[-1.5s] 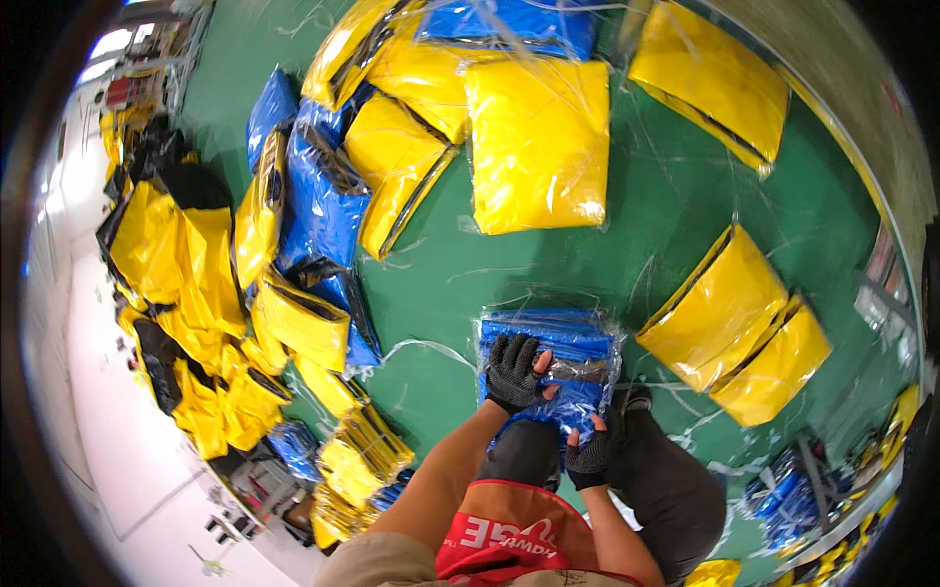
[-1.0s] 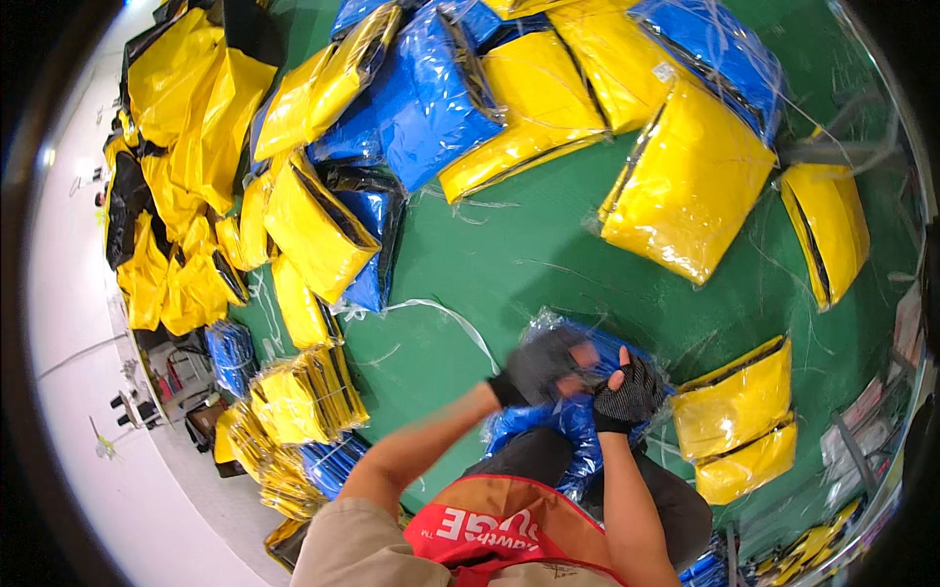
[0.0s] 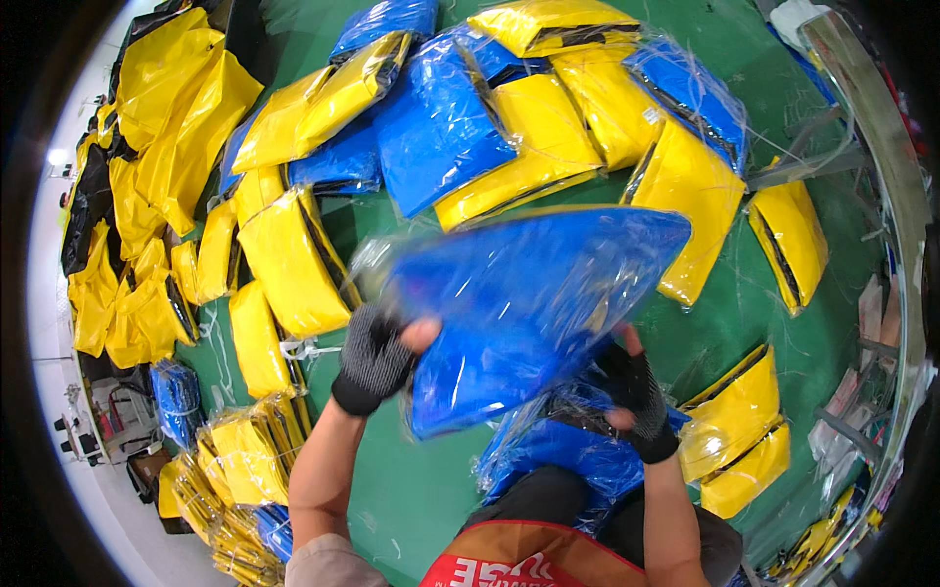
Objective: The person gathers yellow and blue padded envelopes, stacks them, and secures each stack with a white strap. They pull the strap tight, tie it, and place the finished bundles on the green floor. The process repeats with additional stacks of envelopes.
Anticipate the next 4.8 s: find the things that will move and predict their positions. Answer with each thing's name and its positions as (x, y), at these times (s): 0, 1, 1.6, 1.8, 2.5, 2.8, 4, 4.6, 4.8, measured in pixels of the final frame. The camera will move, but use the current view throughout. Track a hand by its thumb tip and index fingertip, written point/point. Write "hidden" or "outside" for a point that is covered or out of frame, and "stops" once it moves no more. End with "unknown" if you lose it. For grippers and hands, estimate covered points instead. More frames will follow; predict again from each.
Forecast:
stack of blue padded envelopes: (566, 448) (566, 448) (566, 448) (566, 448) (566, 448) (566, 448) (566, 448) (566, 448) (630, 446)
blue padded envelope with white label: (514, 308) (644, 244) (519, 306) (489, 312) (454, 255) (467, 258) (513, 460) (586, 497) (570, 476)
blue padded envelope: (438, 125) (484, 267) (497, 186) (491, 188) (483, 358) (494, 355) (615, 438) hidden hidden
left hand: (430, 331)/(417, 332) (531, 363)/(542, 328) (477, 322)/(524, 310) (447, 327)/(496, 306) (400, 278)/(408, 265) (402, 256)/(429, 255) (466, 483)/(472, 460) (703, 484)/(725, 431) (677, 479)/(692, 424)
right hand: (623, 401)/(628, 323) (677, 250)/(716, 202) (559, 395)/(551, 377) (547, 401)/(528, 388) (494, 260)/(541, 223) (517, 259)/(556, 243) (637, 548)/(658, 507) (584, 548)/(650, 506) (570, 533)/(632, 500)

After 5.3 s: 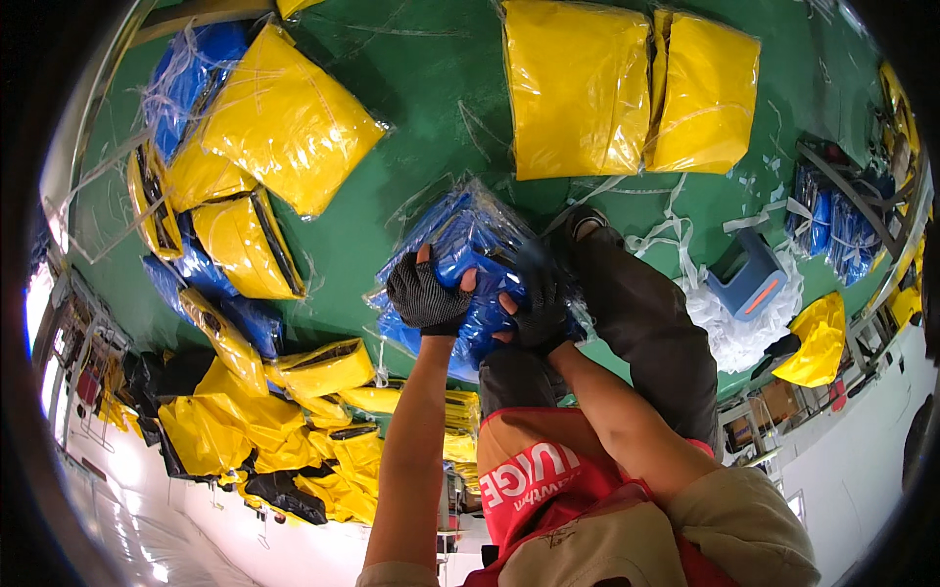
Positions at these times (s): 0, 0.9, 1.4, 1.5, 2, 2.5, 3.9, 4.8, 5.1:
stack of blue padded envelopes: (470, 264) (471, 249) (471, 264) (466, 264) (454, 287) stops
blue padded envelope with white label: (467, 301) (473, 277) (466, 281) (462, 282) (460, 297) stops
white strap: (595, 191) (595, 191) (578, 201) (587, 195) (417, 313) (545, 324) (516, 394) (516, 355) (522, 330)
left hand: (478, 268)/(424, 247) (467, 244)/(429, 229) (462, 246)/(419, 230) (463, 247)/(423, 227) (399, 296)/(410, 300) (370, 373)/(377, 370) (507, 455)/(505, 450) (508, 418)/(516, 420) (499, 404)/(511, 409)
right hand: (496, 336)/(503, 288) (481, 236)/(510, 200) (607, 177)/(612, 199) (597, 184)/(611, 180) (603, 193)/(593, 190) (711, 263)/(731, 225) (430, 204)/(415, 193) (377, 217)/(341, 187) (588, 289)/(586, 272)

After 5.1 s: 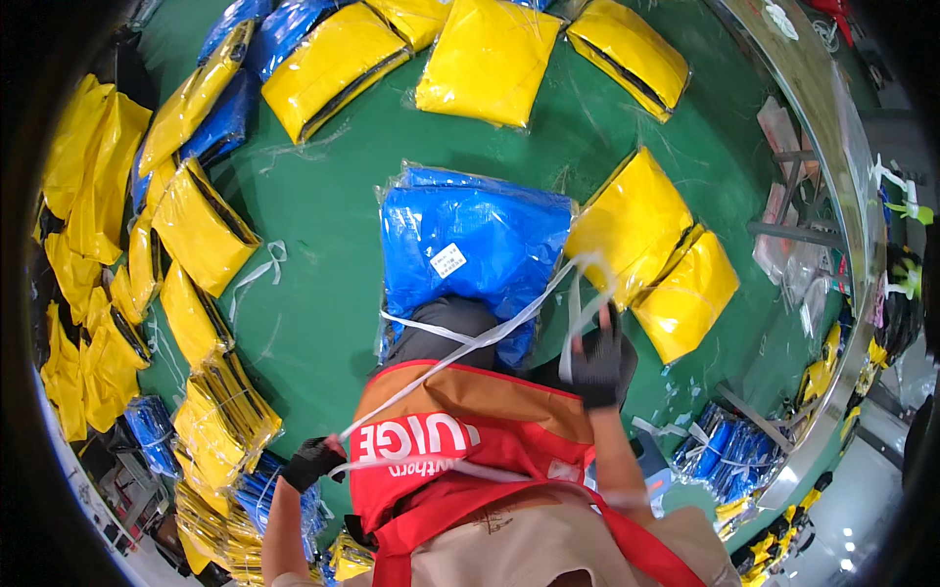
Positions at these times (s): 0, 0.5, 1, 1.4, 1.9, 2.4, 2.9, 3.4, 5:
white strap: (485, 338) (450, 356) (467, 347) (480, 340) (494, 359) (500, 354) (487, 371) (458, 351) (447, 351)
left hand: (330, 438)/(338, 455) (394, 346)/(379, 314) (441, 353)/(429, 344) (438, 347)/(431, 344) (452, 369)/(447, 379) (398, 419)/(403, 406) (211, 464)/(216, 446) (342, 374)/(341, 353) (335, 472)/(339, 478)
right hand: (582, 334)/(605, 303) (716, 427)/(727, 408) (633, 492)/(633, 479) (649, 432)/(639, 419) (640, 342)/(646, 326) (687, 207)/(699, 201) (640, 122)/(648, 85) (579, 190)/(570, 202) (494, 110)/(488, 116)

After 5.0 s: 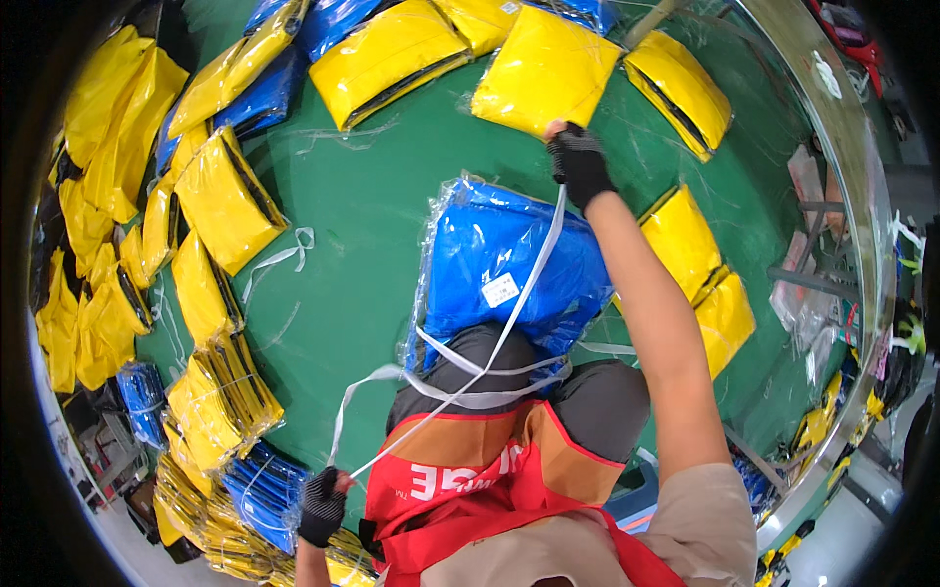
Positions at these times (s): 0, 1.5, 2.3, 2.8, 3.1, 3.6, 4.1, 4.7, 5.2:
stack of blue padded envelopes: (507, 271) (514, 298) (457, 242) (463, 310) (451, 282) stops
white strap: (485, 370) (484, 312) (433, 247) (446, 317) (448, 287) (450, 255) (433, 237) (435, 261) (442, 268)
left hand: (344, 476)/(347, 483) (462, 390)/(454, 385) (341, 301)/(331, 274) (365, 407)/(366, 371) (368, 408)/(373, 368) (314, 316)/(323, 318) (349, 351)/(365, 371) (408, 257)/(410, 260) (418, 248)/(411, 254)
right hand: (557, 133)/(549, 138) (540, 187)/(551, 192) (592, 177)/(580, 188) (577, 337)/(579, 320) (573, 334)/(577, 321) (569, 232)/(570, 250) (531, 294)/(532, 297) (369, 220)/(373, 223) (437, 253)/(427, 250)

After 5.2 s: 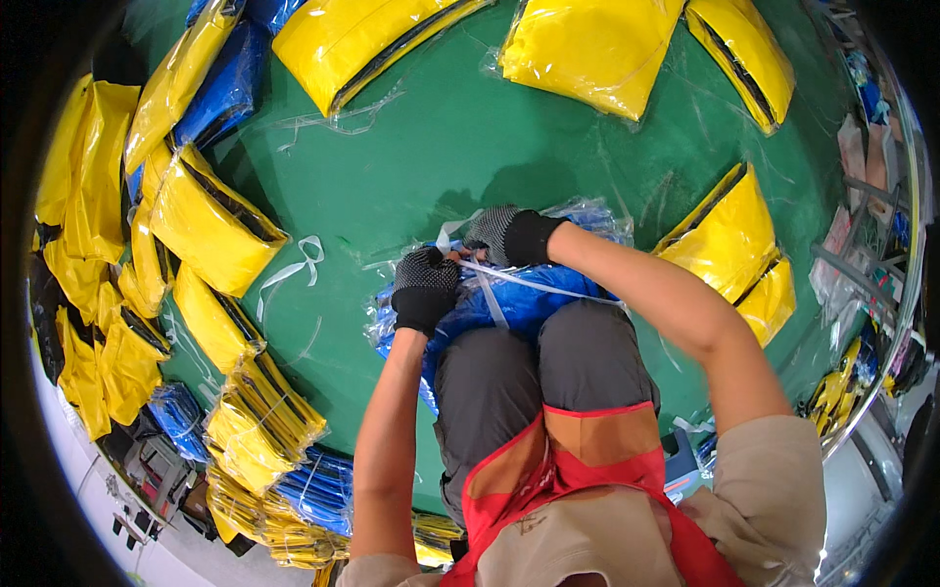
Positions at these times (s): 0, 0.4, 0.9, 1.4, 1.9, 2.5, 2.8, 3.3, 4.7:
white strap: (488, 276) (483, 276) (486, 276) (492, 275) (483, 275) (488, 283) (499, 399) (375, 369) (349, 352)
left hand: (456, 257)/(448, 261) (458, 259)/(450, 258) (468, 252)/(454, 249) (462, 240)/(454, 248) (375, 409)/(365, 413) (435, 340)/(425, 358) (436, 330)/(425, 344) (373, 370)/(388, 361) (406, 385)/(408, 390)
right hand: (480, 258)/(466, 253) (465, 262)/(462, 266) (478, 263)/(494, 254) (480, 251)/(477, 244) (479, 226)/(493, 223) (487, 316)/(496, 315) (497, 408)/(512, 397) (377, 366)/(389, 362) (388, 368)/(400, 364)

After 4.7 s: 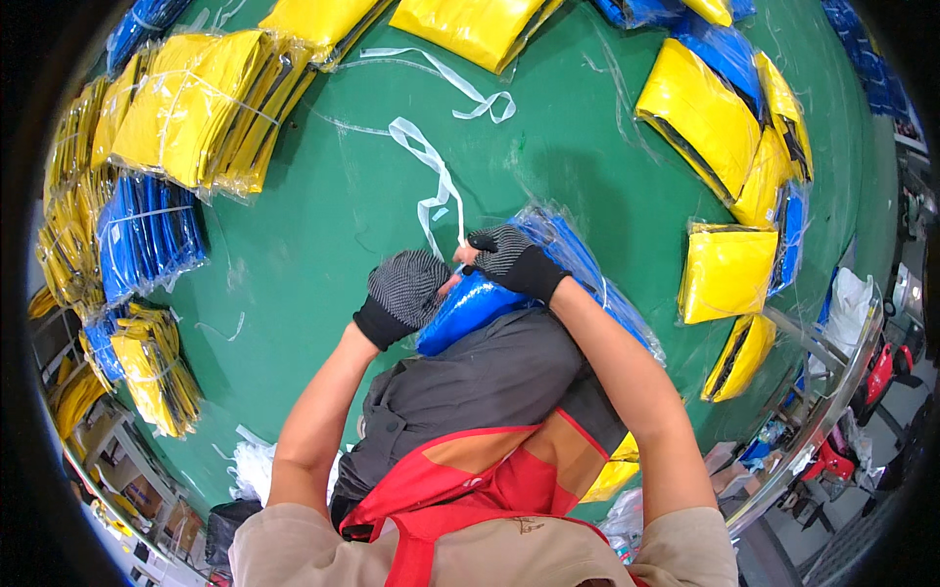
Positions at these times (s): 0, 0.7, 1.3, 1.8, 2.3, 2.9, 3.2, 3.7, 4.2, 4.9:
white strap: (445, 198) (437, 204) (442, 216) (449, 230) (458, 241) (444, 225) (439, 232) (447, 258) (448, 246) (460, 233)
left hand: (458, 284)/(439, 285) (463, 244)/(483, 244) (462, 244)/(467, 242) (457, 242)/(467, 247) (458, 263)/(462, 272) (451, 254)/(463, 258) (439, 249)/(446, 250) (439, 295)/(421, 299) (476, 284)/(473, 277) (473, 279)/(475, 266)
right hand: (465, 254)/(462, 262) (470, 262)/(469, 248) (477, 264)/(478, 256) (482, 269)/(481, 278) (482, 222)/(489, 224) (458, 289)/(455, 278) (456, 282)/(464, 282) (475, 284)/(478, 290) (478, 288)/(486, 283) (462, 283)/(458, 255)

